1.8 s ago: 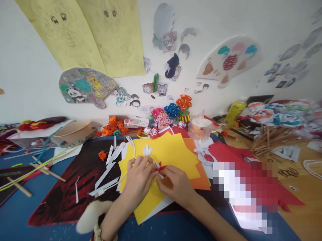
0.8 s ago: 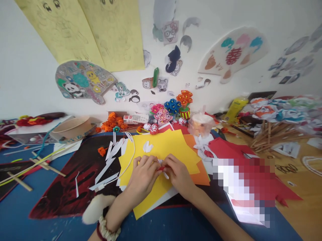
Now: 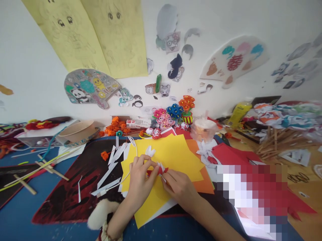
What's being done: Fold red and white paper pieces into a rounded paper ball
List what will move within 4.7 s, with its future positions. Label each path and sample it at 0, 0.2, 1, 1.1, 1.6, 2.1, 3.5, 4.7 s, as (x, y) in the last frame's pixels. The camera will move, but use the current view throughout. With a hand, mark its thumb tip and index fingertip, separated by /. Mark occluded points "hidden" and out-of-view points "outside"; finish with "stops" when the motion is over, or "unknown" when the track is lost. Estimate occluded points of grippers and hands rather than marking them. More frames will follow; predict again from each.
left hand: (156, 166)/(158, 170) (159, 167)/(160, 171) (158, 166)/(157, 174) (157, 166)/(156, 174) (158, 166)/(157, 173) (153, 164)/(154, 171) (165, 174)/(165, 171) (160, 173)/(164, 172)
right hand: (164, 176)/(163, 183) (164, 176)/(163, 182) (162, 178)/(160, 185) (162, 178)/(160, 186) (161, 179)/(159, 187) (166, 173)/(165, 168) (165, 173)/(165, 169) (167, 173)/(163, 173)

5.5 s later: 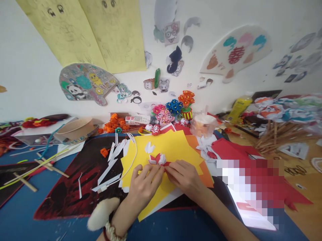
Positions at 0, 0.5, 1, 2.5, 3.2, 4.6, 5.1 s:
left hand: (159, 172)/(164, 169) (159, 175)/(162, 175) (157, 171)/(161, 169) (160, 167)/(162, 170) (155, 163)/(157, 167) (152, 161)/(155, 163) (154, 162)/(157, 165)
right hand: (168, 170)/(163, 172) (166, 172)/(164, 175) (170, 167)/(163, 169) (164, 170)/(167, 175) (164, 171)/(166, 178) (163, 171)/(166, 175) (163, 176)/(162, 169)

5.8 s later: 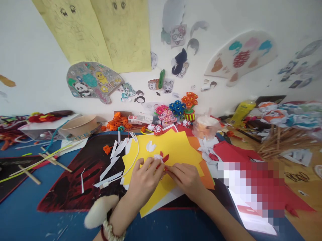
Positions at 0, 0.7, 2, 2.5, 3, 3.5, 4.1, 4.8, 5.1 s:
red and white folded paper ball: (160, 160) (162, 160) (161, 162) (159, 161) (160, 162) (160, 160) (158, 165) stops
left hand: (165, 169)/(164, 167) (164, 168)/(165, 166) (157, 172)/(164, 172) (159, 175)/(162, 173) (162, 172)/(161, 176) (160, 165)/(160, 168) (155, 163)/(156, 167) stops
right hand: (168, 170)/(165, 169) (168, 169)/(164, 170) (171, 171)/(163, 170) (165, 173)/(162, 171) (167, 168)/(163, 173) (165, 169)/(166, 174) (165, 171)/(164, 178) (163, 171)/(162, 177) (163, 170)/(161, 175)

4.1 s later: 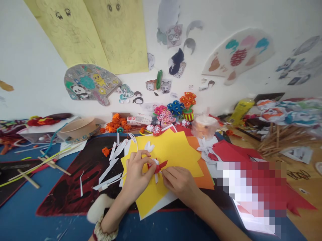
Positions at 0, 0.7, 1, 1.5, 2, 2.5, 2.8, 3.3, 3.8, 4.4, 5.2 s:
red and white folded paper ball: (156, 167) (157, 168) (158, 167) (158, 160) (162, 158) (162, 160) (162, 161) (163, 160) (163, 161) (163, 161) (161, 165)
left hand: (154, 164)/(155, 169) (155, 163)/(157, 169) (155, 163)/(157, 168) (153, 163)/(157, 164) (162, 169)/(166, 165) (161, 167)/(165, 165) (162, 168)/(165, 166) (162, 169)/(166, 167) (163, 170)/(166, 167) (162, 169)/(168, 166) (160, 178)/(165, 174)
right hand: (164, 172)/(163, 179) (162, 172)/(161, 178) (162, 172)/(160, 177) (165, 167)/(165, 161) (166, 167)/(167, 170) (167, 167)/(164, 165) (168, 167)/(164, 165) (169, 168)/(164, 168) (169, 168)/(165, 169) (170, 168)/(165, 168) (172, 172)/(164, 174)

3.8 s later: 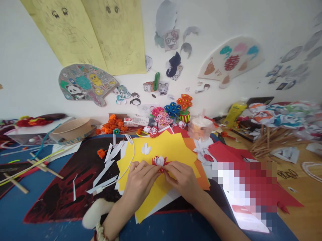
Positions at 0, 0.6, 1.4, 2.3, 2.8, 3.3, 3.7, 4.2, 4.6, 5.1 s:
red and white folded paper ball: (159, 163) (160, 162) (157, 166) (158, 167) (157, 166) (156, 168) (155, 170) (156, 172) (155, 165) (157, 163)
left hand: (159, 171)/(163, 169) (158, 171)/(164, 168) (156, 180)/(162, 176) (159, 174)/(159, 180) (154, 169)/(156, 173) (156, 168)/(156, 173) (155, 166)/(155, 170) (156, 167)/(156, 172) (152, 167)/(153, 170) (156, 171)/(158, 168)
right hand: (165, 170)/(161, 171) (166, 170)/(162, 170) (168, 173)/(160, 176) (163, 171)/(160, 176) (158, 177)/(163, 176) (161, 174)/(161, 180) (161, 175)/(160, 178) (161, 176)/(159, 181) (162, 169)/(164, 167) (164, 169)/(165, 174)

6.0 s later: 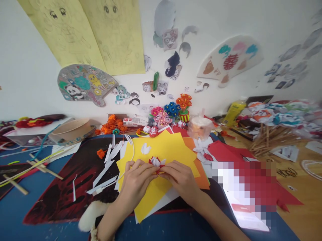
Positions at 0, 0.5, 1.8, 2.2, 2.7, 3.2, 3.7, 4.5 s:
left hand: (156, 173)/(161, 169) (156, 173)/(161, 170) (157, 173)/(160, 170) (158, 176)/(160, 174) (160, 179)/(160, 179) (158, 175)/(160, 176) (157, 173)/(160, 177) (154, 169)/(155, 173)
right hand: (162, 172)/(158, 173) (162, 172)/(158, 173) (162, 172)/(159, 175) (167, 173)/(159, 174) (168, 173)/(162, 180) (167, 169)/(164, 175) (168, 170)/(164, 174) (161, 173)/(166, 173)

